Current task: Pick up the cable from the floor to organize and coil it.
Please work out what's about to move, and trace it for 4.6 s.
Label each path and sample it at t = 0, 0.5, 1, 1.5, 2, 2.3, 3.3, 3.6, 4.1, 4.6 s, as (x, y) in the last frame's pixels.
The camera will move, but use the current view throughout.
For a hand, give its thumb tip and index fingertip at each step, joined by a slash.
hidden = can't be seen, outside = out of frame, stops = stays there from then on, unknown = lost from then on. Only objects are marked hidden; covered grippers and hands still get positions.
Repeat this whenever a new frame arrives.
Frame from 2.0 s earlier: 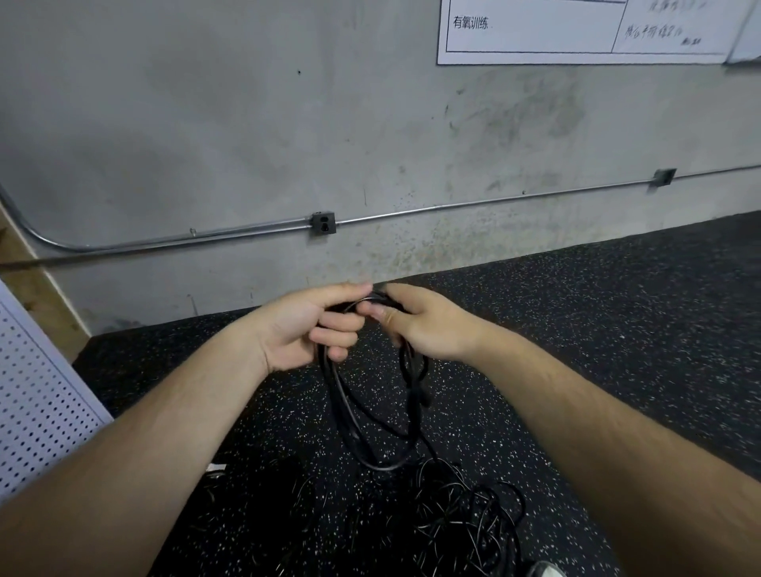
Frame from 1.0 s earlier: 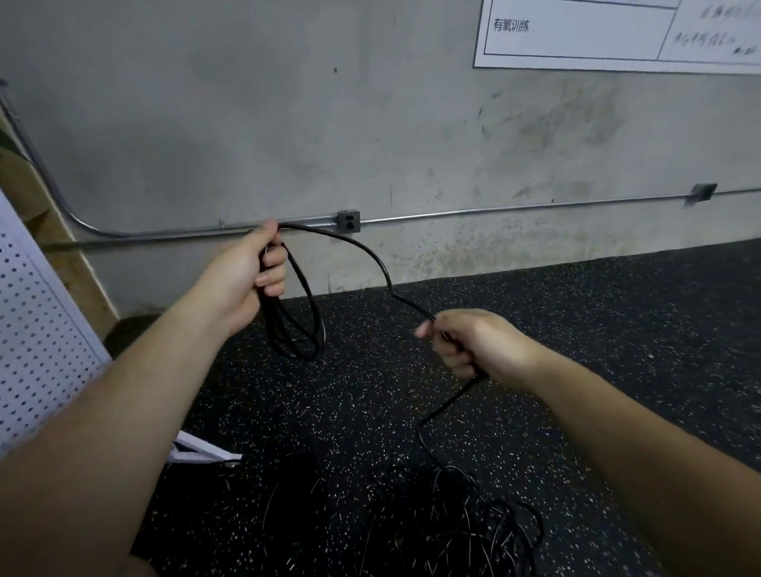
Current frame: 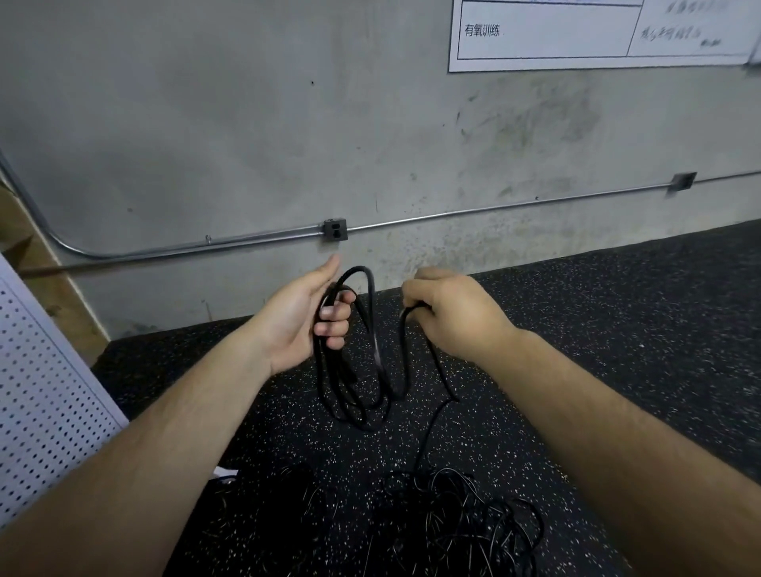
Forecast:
black power cable: (354, 351) (315, 355) (364, 352) (375, 348) (359, 344) (358, 338) (378, 361) (381, 351) (344, 330) (327, 324)
left hand: (345, 261)/(348, 299) (358, 293)/(336, 311) (377, 301)/(388, 311) (397, 304)/(401, 312) (370, 296)/(377, 310) (352, 278)/(362, 287) (373, 301)/(350, 307) (375, 275)/(367, 291) (330, 239)/(325, 273) (307, 241)/(308, 271)
right hand: (416, 310)/(416, 312) (434, 308)/(431, 320) (379, 305)/(383, 294) (404, 275)/(405, 275) (422, 298)/(418, 310) (373, 350)/(383, 343) (378, 356)/(373, 287) (370, 299)/(371, 313) (381, 396)/(367, 364) (414, 339)/(414, 357)

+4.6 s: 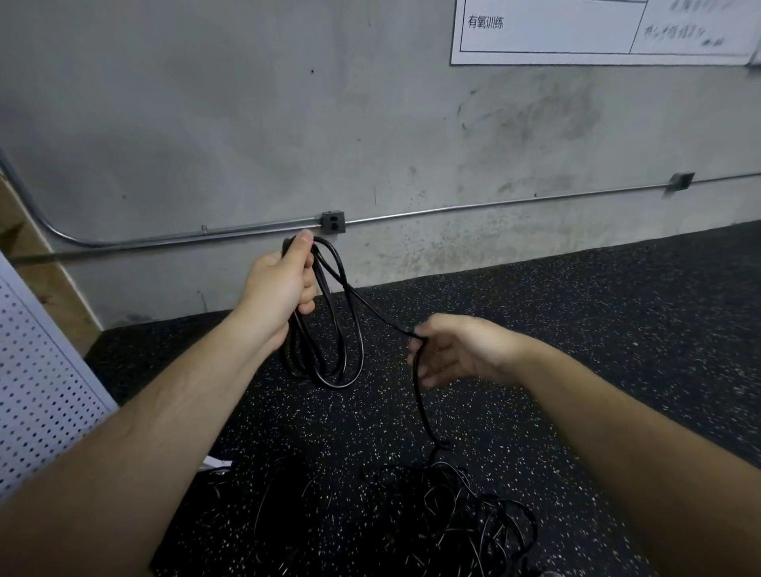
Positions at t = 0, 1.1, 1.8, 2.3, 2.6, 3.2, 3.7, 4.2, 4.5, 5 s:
black power cable: (326, 315) (336, 332) (366, 349) (369, 346) (372, 328) (358, 305) (286, 283) (286, 310) (341, 341) (372, 356)
left hand: (307, 231)/(307, 262) (358, 257)/(353, 287) (383, 252)/(366, 285) (385, 281)/(340, 297) (362, 275)/(347, 281) (349, 221)/(344, 253) (246, 193)/(248, 226) (303, 253)/(299, 264) (356, 265)/(364, 284) (389, 269)/(376, 295)
right hand: (413, 333)/(413, 350) (364, 370)/(354, 374) (370, 351)/(368, 304) (370, 323)/(362, 306) (373, 289)/(380, 295) (414, 390)/(402, 332) (370, 472)/(368, 481) (340, 351)/(346, 357) (352, 302)/(336, 304) (371, 329)/(361, 286)

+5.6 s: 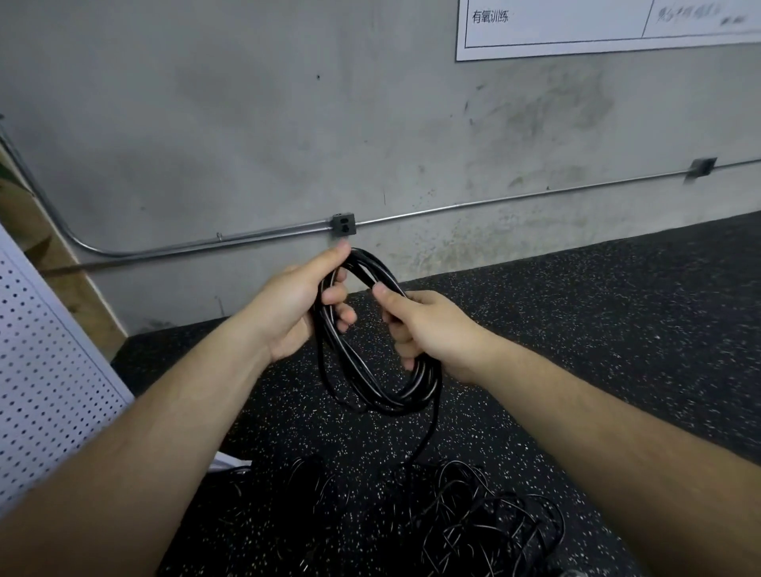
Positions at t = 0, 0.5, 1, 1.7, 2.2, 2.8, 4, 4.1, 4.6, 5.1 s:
black power cable: (377, 333) (368, 337) (318, 298) (314, 327) (323, 321) (359, 338) (376, 342) (383, 344) (372, 293) (326, 274)
left hand: (354, 244)/(346, 277) (354, 261)/(330, 285) (280, 217)/(259, 243) (335, 258)/(322, 285) (341, 262)/(330, 278) (382, 291)/(384, 299) (379, 294)/(365, 306) (377, 291)/(376, 308) (372, 246)/(359, 285) (304, 215)/(303, 251)
right hand: (371, 287)/(386, 318) (356, 312)/(367, 327) (374, 444)/(367, 442) (376, 288)/(385, 287) (391, 305)/(395, 297) (389, 284)/(386, 304) (371, 330)/(360, 289) (375, 313)/(364, 300) (380, 304)/(396, 271) (394, 324)/(389, 325)

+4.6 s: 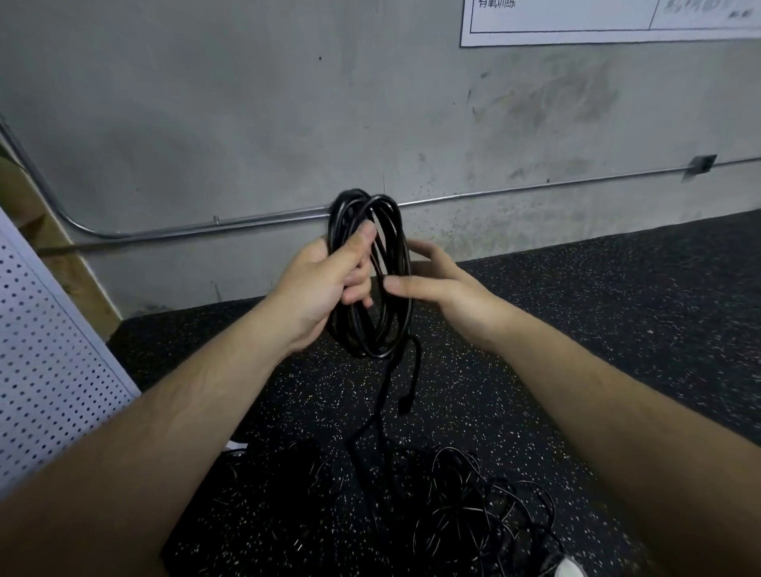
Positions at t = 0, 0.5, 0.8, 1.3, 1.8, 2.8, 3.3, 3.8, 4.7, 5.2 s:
black power cable: (371, 274) (325, 254) (320, 264) (281, 255) (310, 256) (295, 236) (362, 297) (379, 307) (364, 302) (355, 286)
left hand: (372, 225)/(358, 264) (304, 192)/(303, 230) (291, 198)/(296, 235) (245, 201)/(253, 234) (284, 204)/(290, 238) (278, 188)/(285, 228) (384, 266)/(386, 287) (379, 245)/(371, 274) (377, 255)/(355, 281) (360, 231)/(345, 264)
right hand: (379, 285)/(396, 254) (392, 307)/(387, 308) (369, 316)/(364, 304) (420, 308)/(396, 314) (479, 319)/(488, 286) (379, 345)/(381, 360) (362, 300)/(371, 300) (423, 270)/(457, 257) (515, 258)/(505, 273) (525, 339)/(523, 336)

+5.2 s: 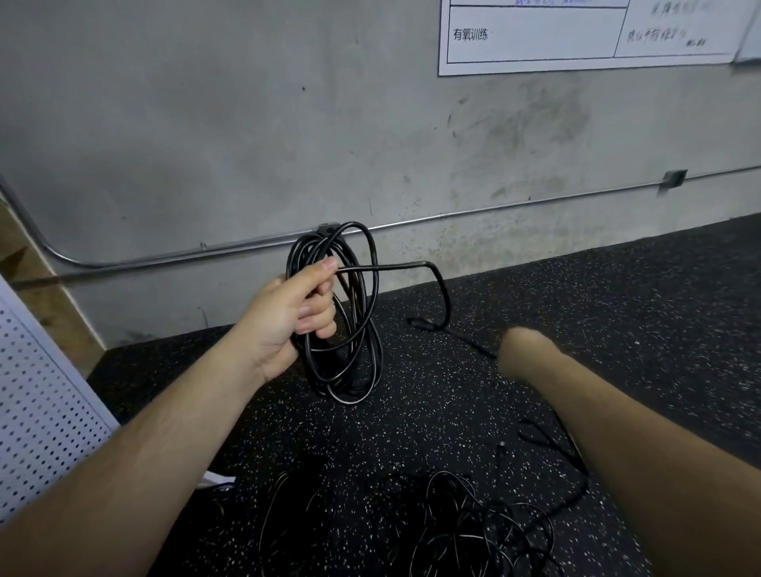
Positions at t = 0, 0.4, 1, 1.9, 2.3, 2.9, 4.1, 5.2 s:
black power cable: (338, 313) (343, 310) (359, 336) (377, 344) (388, 374) (345, 321) (258, 256) (373, 332)
left hand: (339, 261)/(324, 294) (340, 259)/(328, 288) (355, 274)/(345, 308) (388, 308)/(348, 330) (370, 318)/(364, 301) (341, 288)/(338, 284) (240, 222)/(278, 241) (371, 288)/(385, 320)
right hand: (509, 359)/(507, 355) (407, 349)/(395, 351) (382, 313)/(392, 332) (377, 312)/(370, 317) (379, 330)/(375, 312) (366, 331)/(360, 328) (433, 404)/(439, 416) (377, 267)/(381, 285)

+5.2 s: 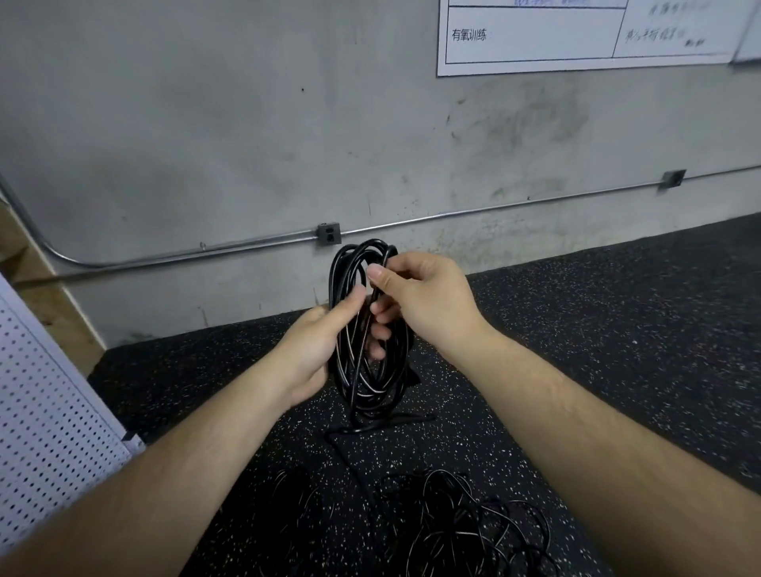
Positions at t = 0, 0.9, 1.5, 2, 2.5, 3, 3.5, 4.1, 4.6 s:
black power cable: (370, 331) (365, 339) (365, 327) (365, 318) (366, 328) (343, 299) (290, 280) (283, 295) (341, 322)
left hand: (368, 287)/(382, 319) (360, 334)/(354, 338) (354, 322)/(348, 318) (358, 282)/(353, 291) (368, 289)/(363, 298) (338, 260)/(330, 261) (278, 249)/(268, 255) (272, 264)/(270, 259) (339, 276)/(338, 291)
right hand: (373, 267)/(377, 285) (361, 314)/(358, 325) (369, 297)/(380, 300) (375, 286)/(370, 284) (372, 301)/(366, 299) (374, 414)/(378, 355) (271, 396)/(265, 405) (416, 278)/(400, 302) (370, 312)/(344, 288)

